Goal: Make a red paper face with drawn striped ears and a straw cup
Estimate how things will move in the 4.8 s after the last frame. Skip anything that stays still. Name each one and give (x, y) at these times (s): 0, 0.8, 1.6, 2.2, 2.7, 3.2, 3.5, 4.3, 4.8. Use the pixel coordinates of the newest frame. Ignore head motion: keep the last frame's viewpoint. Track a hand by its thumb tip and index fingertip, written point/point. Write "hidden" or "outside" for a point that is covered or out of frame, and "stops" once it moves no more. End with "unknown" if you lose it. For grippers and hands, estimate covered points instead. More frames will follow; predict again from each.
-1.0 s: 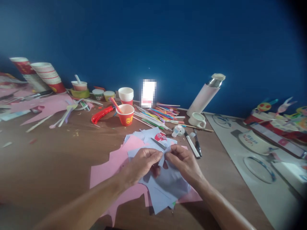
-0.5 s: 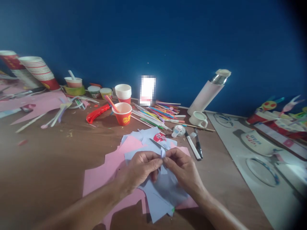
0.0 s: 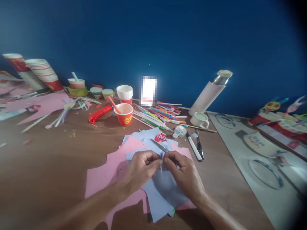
red round paper face: (161, 138) (161, 138) (161, 138) (161, 138) (161, 138) (161, 138) (160, 138) (157, 162) (151, 163)
small pale blue paper ear cutout: (162, 157) (162, 159) (145, 158) (150, 167) (145, 161) (141, 154) (142, 158) (138, 148) (145, 158)
small pale blue paper ear cutout: (163, 157) (166, 161) (157, 171) stops
left hand: (163, 161)/(161, 166) (162, 159)/(161, 168) (147, 158)/(146, 163) (152, 166)/(150, 169) (145, 161)/(144, 163) (142, 155)/(142, 159) (145, 158)/(143, 162) (140, 149)/(139, 154) (145, 158)/(141, 164)
right hand: (165, 158)/(163, 162) (168, 155)/(167, 165) (169, 157)/(167, 153) (158, 166)/(158, 169) (162, 172)/(163, 168) (167, 140)/(166, 138) (164, 138)/(165, 136) (162, 154)/(164, 157) (162, 162)/(163, 165)

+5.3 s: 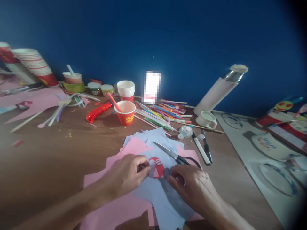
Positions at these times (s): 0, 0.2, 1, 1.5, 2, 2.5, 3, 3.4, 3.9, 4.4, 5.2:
black-handled scissors: (178, 158) (178, 158) (178, 158) (177, 158) (177, 157) (178, 158) (178, 159) (179, 163) (180, 165) (183, 161) (185, 160)
left hand: (149, 169)/(145, 177) (149, 169)/(144, 177) (152, 169)/(151, 177) (152, 170)/(151, 177) (150, 174)/(156, 173) (155, 178)/(160, 173) (155, 176)/(162, 171) (156, 179)/(162, 172) (145, 175)/(160, 171) (144, 179)/(160, 170) (158, 187)/(161, 175)
right hand: (169, 178)/(174, 182) (170, 181)/(171, 184) (177, 172)/(179, 178) (179, 162)/(181, 165) (179, 159)/(179, 154) (179, 160)/(179, 158) (180, 157)/(182, 160) (181, 158)/(181, 160) (185, 161)/(182, 161) (187, 156)/(185, 157) (176, 162)/(175, 166)

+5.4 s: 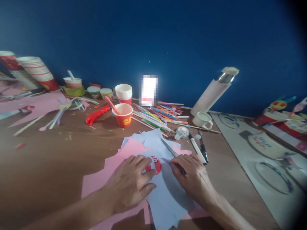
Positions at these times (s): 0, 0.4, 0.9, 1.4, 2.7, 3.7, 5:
small pale blue paper ear cutout: (167, 162) (162, 171) (159, 181) (159, 189) (158, 173) (159, 171) hidden
left hand: (153, 183)/(157, 173) (154, 176)/(156, 182) (156, 178)/(152, 189) (155, 189)/(155, 191) (152, 187)/(151, 181) (155, 194)/(153, 182) (143, 162)/(145, 162)
right hand: (172, 162)/(171, 167) (170, 173)/(167, 176) (165, 183)/(163, 189) (163, 187)/(162, 191) (165, 177)/(160, 175) (163, 172)/(159, 168) (157, 189)/(155, 185)

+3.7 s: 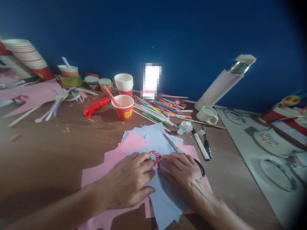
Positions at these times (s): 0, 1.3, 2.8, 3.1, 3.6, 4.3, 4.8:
small pale blue paper ear cutout: (154, 159) (155, 161) (156, 167) hidden hidden hidden hidden
left hand: (156, 190)/(154, 177) (144, 157)/(146, 157) (133, 145)/(134, 150) (153, 170)/(159, 169) (159, 193)/(159, 174) (158, 193)/(160, 173) (157, 194)/(160, 173)
right hand: (165, 168)/(161, 164) (159, 185)/(156, 180) (161, 183)/(156, 179) (167, 176)/(162, 172) (169, 168)/(166, 160) (166, 175)/(164, 169) (183, 159)/(180, 159)

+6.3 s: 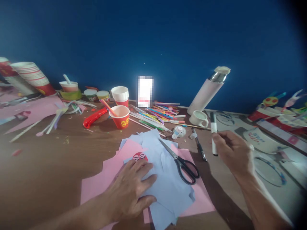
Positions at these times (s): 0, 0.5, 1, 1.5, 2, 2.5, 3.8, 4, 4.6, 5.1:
white marker with black end: (214, 134) (174, 156) (165, 179) (177, 182) (192, 196) hidden (179, 175) stops
black marker cap: (213, 118) (161, 150) (148, 178) (151, 186) (159, 202) (154, 201) hidden hidden hidden hidden
left hand: (155, 198)/(158, 179) (154, 193)/(157, 178) (149, 181)/(148, 174) (153, 191)/(149, 192) (163, 210)/(151, 215) (152, 210)/(149, 218) (154, 194)/(155, 179) stops
right hand: (212, 135)/(211, 138) (178, 160)/(175, 161) (168, 184)/(165, 185) (171, 196)/(159, 184) (171, 199)/(165, 205) unknown

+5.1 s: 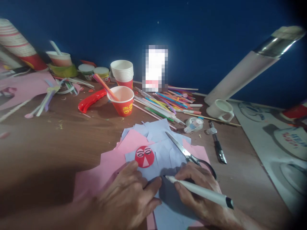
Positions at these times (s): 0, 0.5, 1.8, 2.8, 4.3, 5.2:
white marker with black end: (200, 190) (199, 186) (187, 195) (204, 199) (197, 193) (198, 186)
left hand: (157, 199)/(161, 180) (158, 197)/(162, 180) (161, 200)/(165, 186) (162, 204)/(162, 187) stops
right hand: (179, 179)/(178, 184) (177, 176)/(177, 177) (178, 178)/(165, 173) (186, 197)/(171, 175) (180, 185)/(177, 188) (181, 178)/(178, 181)

